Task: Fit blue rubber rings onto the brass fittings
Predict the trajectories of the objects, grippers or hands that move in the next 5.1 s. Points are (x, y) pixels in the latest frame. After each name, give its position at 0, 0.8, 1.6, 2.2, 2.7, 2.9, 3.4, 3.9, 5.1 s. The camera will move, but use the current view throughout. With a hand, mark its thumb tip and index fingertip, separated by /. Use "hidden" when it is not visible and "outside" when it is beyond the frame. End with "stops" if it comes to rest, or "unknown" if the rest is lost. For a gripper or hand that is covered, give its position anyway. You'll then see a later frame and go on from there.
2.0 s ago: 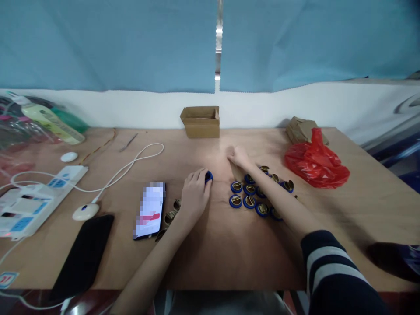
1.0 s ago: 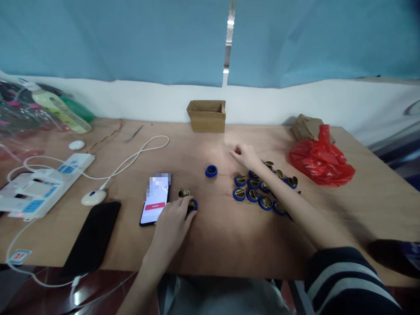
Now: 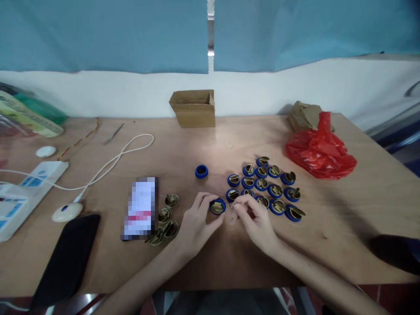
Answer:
blue rubber ring: (218, 207) (225, 206) (226, 208) (223, 200) (226, 200) (221, 202) (220, 202) (220, 203) (224, 217)
round brass fitting: (217, 207) (225, 208) (226, 211) (223, 200) (222, 201) (218, 202) (222, 203) (222, 203) (226, 218)
left hand: (218, 210)/(219, 201) (226, 214)/(224, 194) (218, 205)/(223, 200) (221, 205)/(220, 193) (222, 206)/(225, 195) (222, 207)/(223, 196) (219, 206)/(224, 194) (221, 208)/(224, 196) (223, 209)/(226, 211)
right hand: (235, 203)/(234, 211) (234, 207)/(233, 202) (232, 207)/(232, 204) (231, 206)/(232, 197) (235, 209)/(230, 200) (232, 216)/(225, 205) (231, 211)/(228, 212) (231, 212)/(227, 215) (225, 226)/(233, 223)

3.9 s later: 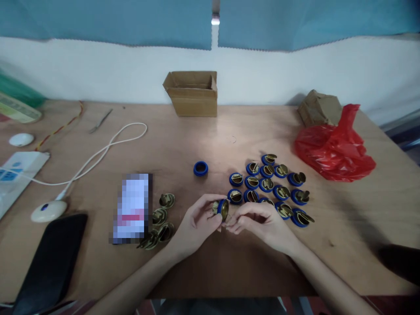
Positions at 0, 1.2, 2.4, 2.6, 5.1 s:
blue rubber ring: (222, 209) (226, 226) (229, 222) (228, 222) (218, 201)
round brass fitting: (224, 209) (229, 227) (226, 225) (226, 225) (214, 203)
left hand: (223, 215)/(226, 200) (225, 217)/(228, 218) (223, 223)/(226, 220) (223, 224)/(226, 221) (218, 207)/(219, 195)
right hand: (235, 221)/(230, 224) (227, 237)/(236, 231) (231, 233)/(234, 245) (230, 233)/(235, 245) unknown

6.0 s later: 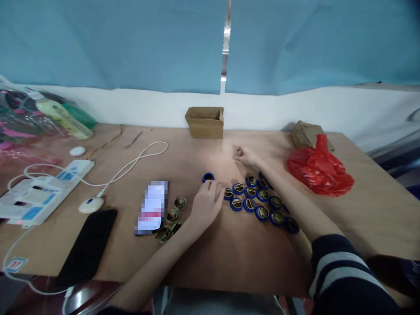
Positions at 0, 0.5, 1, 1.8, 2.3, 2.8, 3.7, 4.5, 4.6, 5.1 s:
blue rubber ring: (209, 178) (209, 177) (179, 199) (213, 209) (215, 211) (229, 207) (225, 209) (224, 215) (225, 215) (223, 212)
round brass fitting: (180, 203) (180, 203) (178, 201) (212, 209) (215, 211) (230, 209) (225, 213) (224, 223) (224, 222) (222, 215)
left hand: (221, 188)/(221, 182) (212, 180)/(207, 174) (183, 201)/(178, 193) (215, 214)/(212, 209) (215, 214)/(215, 208) (226, 209)/(230, 199) (220, 206)/(225, 204) (221, 213)/(223, 214) (221, 212)/(223, 216) (217, 206)/(219, 214)

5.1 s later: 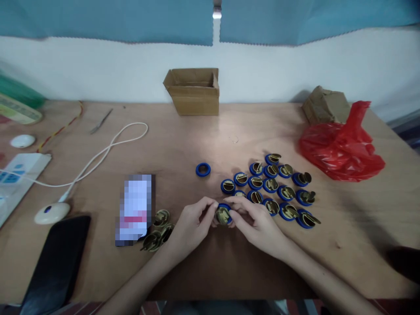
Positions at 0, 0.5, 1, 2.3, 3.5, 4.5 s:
blue rubber ring: (224, 213) (227, 206) (227, 204) (221, 205) (218, 207) (219, 208)
round brass fitting: (223, 215) (227, 207) (226, 204) (218, 204) stops
left hand: (216, 204)/(218, 213) (223, 205)/(225, 200) (226, 208)/(230, 201) (221, 205)/(222, 196) (225, 211)/(223, 198) (227, 214)/(224, 201)
right hand: (231, 212)/(221, 204) (233, 207)/(225, 204) (235, 203)/(228, 197) (232, 214)/(223, 207) (236, 143)/(238, 137) (237, 145)/(237, 139)

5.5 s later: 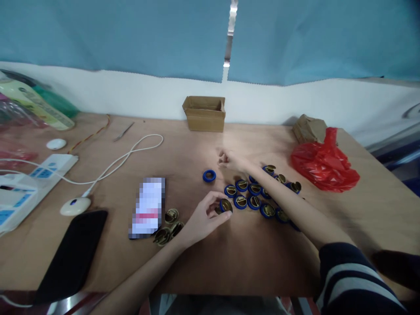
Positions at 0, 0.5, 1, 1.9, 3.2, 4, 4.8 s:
blue rubber ring: (225, 207) (224, 206) (225, 208) (225, 208) (225, 208) (226, 209) (233, 219)
round brass fitting: (226, 206) (226, 206) (226, 207) (226, 207) (227, 207) (228, 210) (229, 218)
left hand: (231, 213)/(228, 201) (231, 213)/(228, 201) (231, 214)/(229, 202) (231, 214)/(229, 202) (231, 215)/(229, 203) (234, 224)/(226, 203) (238, 229)/(237, 211)
right hand: (220, 165)/(218, 160) (221, 160)/(216, 158) (224, 162)/(219, 157) (224, 166)/(220, 160) (217, 165)/(215, 161) (247, 214)/(249, 214) (240, 216)/(242, 216)

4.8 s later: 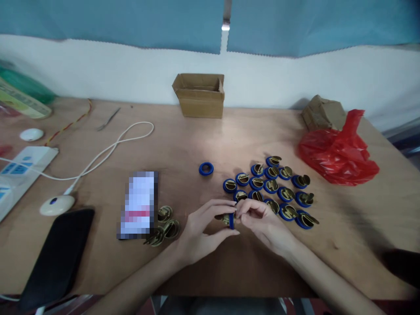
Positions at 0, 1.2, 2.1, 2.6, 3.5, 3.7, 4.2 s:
left hand: (237, 231)/(237, 212) (223, 219)/(233, 216) (225, 222)/(234, 221) (224, 227)/(230, 226) (232, 229)/(230, 216) (240, 230)/(231, 214) (232, 221)/(229, 207)
right hand: (240, 218)/(242, 217) (234, 225)/(230, 222) (236, 225)/(231, 226) (232, 229)/(230, 226) (234, 229)/(235, 220) (237, 222)/(241, 214) (239, 220)/(236, 212)

